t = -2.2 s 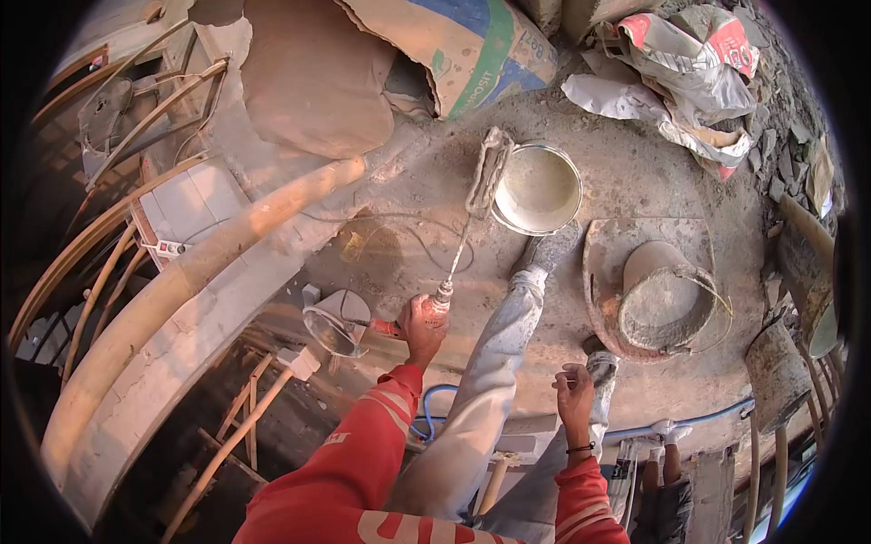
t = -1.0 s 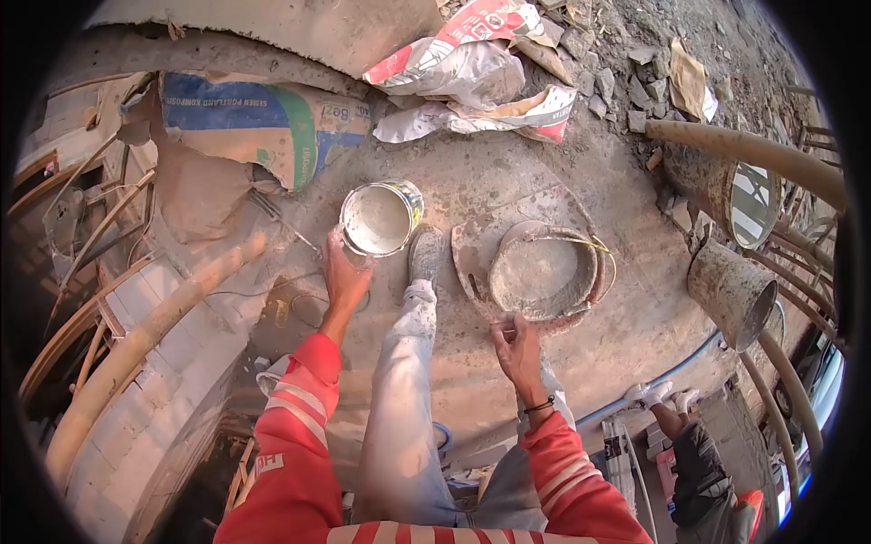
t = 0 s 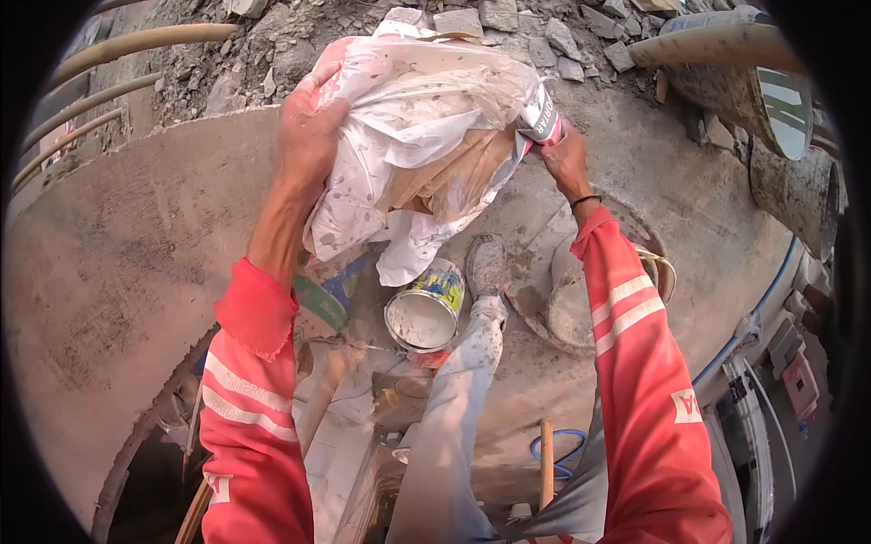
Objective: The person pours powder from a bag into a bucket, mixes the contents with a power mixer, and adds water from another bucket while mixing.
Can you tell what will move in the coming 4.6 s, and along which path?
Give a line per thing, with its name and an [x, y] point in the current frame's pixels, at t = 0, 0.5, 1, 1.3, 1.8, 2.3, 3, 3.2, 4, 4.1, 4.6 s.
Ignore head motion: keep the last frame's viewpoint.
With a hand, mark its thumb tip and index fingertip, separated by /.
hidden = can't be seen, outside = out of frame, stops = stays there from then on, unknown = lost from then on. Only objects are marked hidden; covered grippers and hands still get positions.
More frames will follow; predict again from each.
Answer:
torn white and red powder bag: [425, 143] [490, 346] [544, 366] [543, 368] [528, 367] [535, 385] [546, 402] [548, 400] [538, 385] [536, 387] [544, 386]
left hand: [350, 99]/[346, 65] [377, 463]/[404, 394] [549, 360]/[547, 356] [553, 349]/[545, 346] [477, 354]/[484, 359] [502, 394]/[507, 373] [498, 419]/[502, 399] [516, 420]/[525, 403] [478, 390]/[487, 375] [479, 385]/[485, 369] [501, 398]/[503, 378]
right hand: [533, 141]/[548, 121] [599, 410]/[609, 380] [632, 391]/[628, 373] [624, 392]/[628, 376] [616, 384]/[614, 370] [617, 391]/[609, 380] [648, 376]/[637, 363] [647, 378]/[639, 361] [643, 374]/[635, 355] [639, 371]/[632, 352] [640, 381]/[630, 364]

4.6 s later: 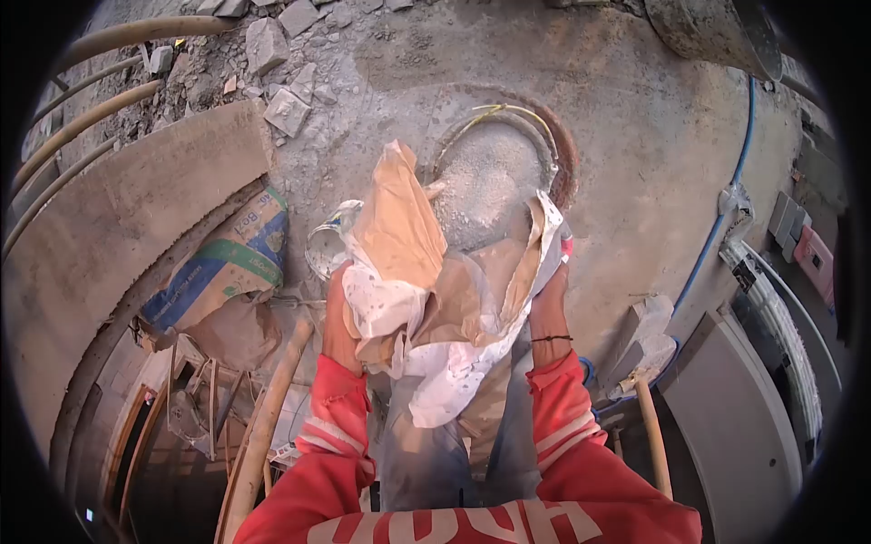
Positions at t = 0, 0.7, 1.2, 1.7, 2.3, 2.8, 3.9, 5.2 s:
torn white and red powder bag: [446, 283] [446, 284] [445, 283] [444, 286] [448, 269] [445, 278] [441, 283] [329, 133]
left hand: [356, 282]/[366, 268] [364, 259]/[372, 253] [353, 264]/[358, 250] [349, 263]/[366, 258] [366, 260]/[376, 249] [361, 286]/[360, 271] [363, 271]/[356, 255] [273, 157]/[261, 170]
right hand: [561, 253]/[544, 238] [561, 238]/[539, 220] [553, 249]/[538, 233] [555, 280]/[538, 260] [551, 249]/[540, 239] [548, 294]/[550, 276] [539, 278]/[544, 261] [390, 99]/[397, 65]

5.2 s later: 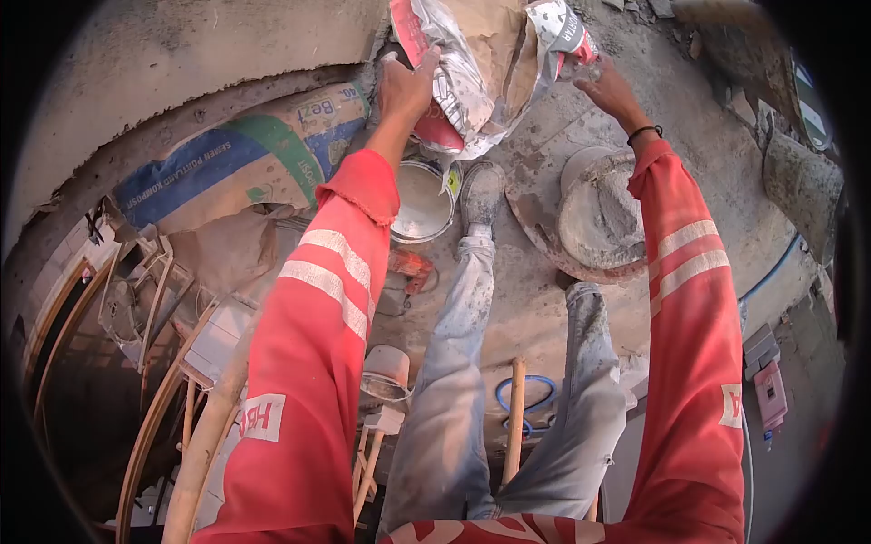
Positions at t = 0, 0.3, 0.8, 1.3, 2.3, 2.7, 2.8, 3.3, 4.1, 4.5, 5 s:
red power mixer with metal paddle: [404, 262] [404, 262] [405, 261] [381, 459] [644, 403] [649, 362] [641, 365] [658, 324] [657, 318] [638, 326] [652, 311]
left hand: [434, 52]/[391, 57] [378, 244]/[371, 250] [404, 250]/[388, 255] [401, 462]/[394, 449] [673, 402]/[666, 397] [670, 337]/[663, 340] [659, 337]/[652, 343] [673, 300]/[669, 303] [672, 288]/[669, 296] [656, 298]/[651, 307] [664, 274]/[660, 292]
right hand: [577, 81]/[598, 56] [568, 185]/[576, 155] [524, 339]/[531, 317] [511, 444]/[510, 411] [610, 460]/[621, 445] [630, 420]/[638, 398] [624, 425]/[632, 405] [654, 373]/[659, 362] [655, 368]/[658, 364] [638, 376]/[642, 365] [650, 369]/[654, 357]

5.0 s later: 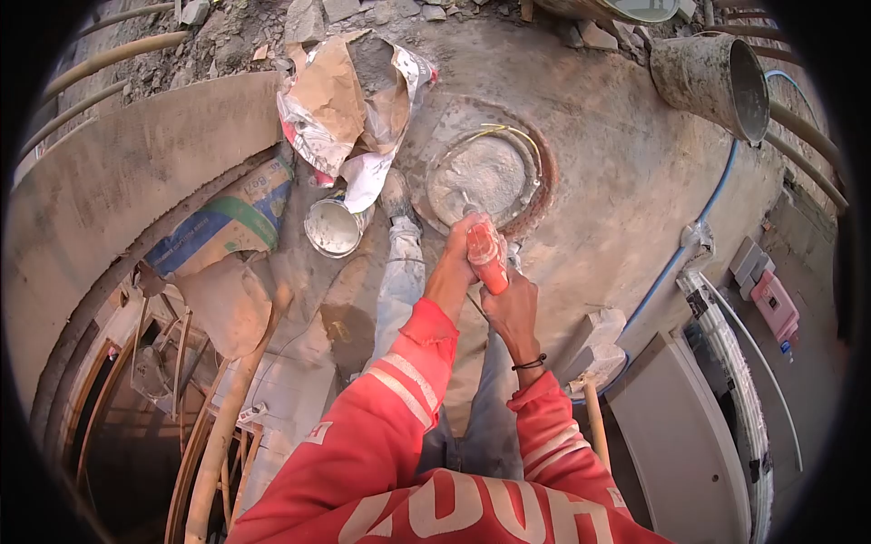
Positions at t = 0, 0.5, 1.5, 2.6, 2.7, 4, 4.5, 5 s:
red power mixer with metal paddle: [483, 242] [492, 230] [506, 225] [538, 249] [541, 251] [501, 262] [484, 267] [489, 241]
left hand: [481, 211]/[487, 225] [490, 198]/[496, 213] [505, 191]/[505, 205] [474, 205]/[464, 198] [456, 195]/[448, 191] [499, 231]/[507, 247] [484, 231]/[493, 247] [488, 205]/[493, 220]
right hand: [489, 286]/[497, 276] [499, 272]/[505, 266] [500, 267]/[508, 265] [523, 295]/[528, 292] [525, 294]/[528, 292] [495, 302]/[504, 298] [483, 305]/[489, 294] [491, 282]/[501, 278]

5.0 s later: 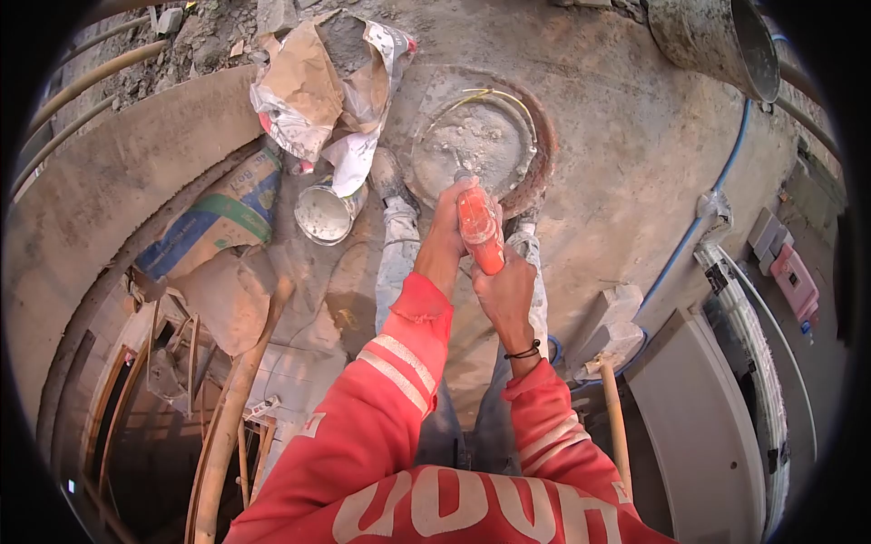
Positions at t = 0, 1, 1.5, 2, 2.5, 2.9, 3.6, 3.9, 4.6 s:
red power mixer with metal paddle: [475, 216] [512, 235] [489, 251] [471, 242] [486, 211] [512, 216] [505, 246] [498, 252] [485, 260]
left hand: [471, 176]/[480, 192] [514, 194]/[514, 210] [492, 213]/[499, 229] [467, 202]/[481, 217] [484, 170]/[489, 184] [513, 176]/[511, 188] [507, 205]/[509, 218] [500, 213]/[504, 226] [485, 224]/[490, 233]
right hand: [480, 262]/[491, 257] [502, 276]/[509, 276] [481, 296]/[489, 285] [473, 284]/[481, 272] [481, 254]/[491, 250] [502, 260]/[510, 260] [498, 287]/[505, 283] [492, 294]/[499, 286] [475, 303]/[484, 293]

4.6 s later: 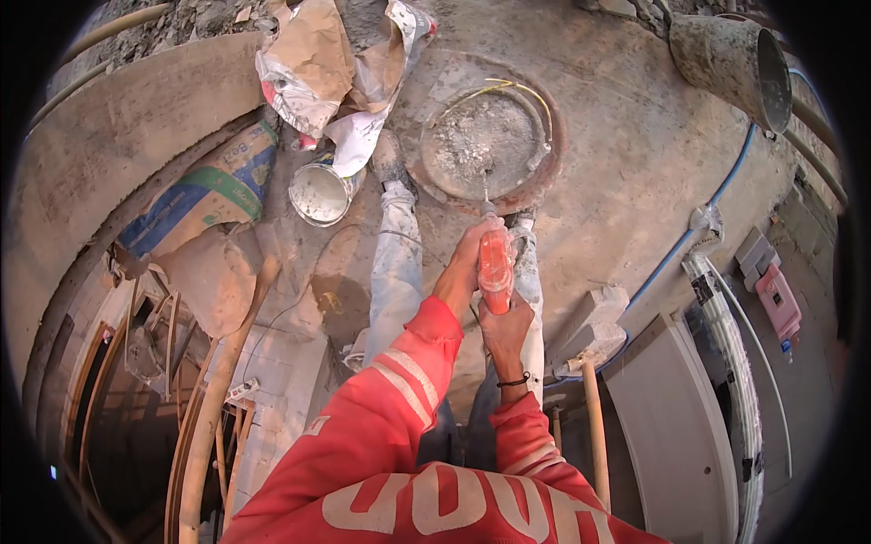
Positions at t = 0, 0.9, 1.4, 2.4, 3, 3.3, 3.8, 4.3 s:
red power mixer with metal paddle: [494, 256] [456, 237] [443, 227] [490, 186] [544, 208] [544, 230] [492, 263] [463, 261]
left hand: [497, 219]/[500, 229] [452, 202]/[471, 211] [438, 187]/[458, 198] [487, 143]/[499, 159] [544, 168]/[545, 185] [542, 191]/[544, 206] [496, 228]/[503, 238] [465, 225]/[476, 232]
right hand: [483, 299]/[491, 289] [460, 286]/[471, 277] [445, 273]/[462, 269] [504, 234]/[519, 231] [541, 252]/[547, 253] [536, 272]/[542, 274] [482, 304]/[492, 295] [458, 297]/[475, 301]

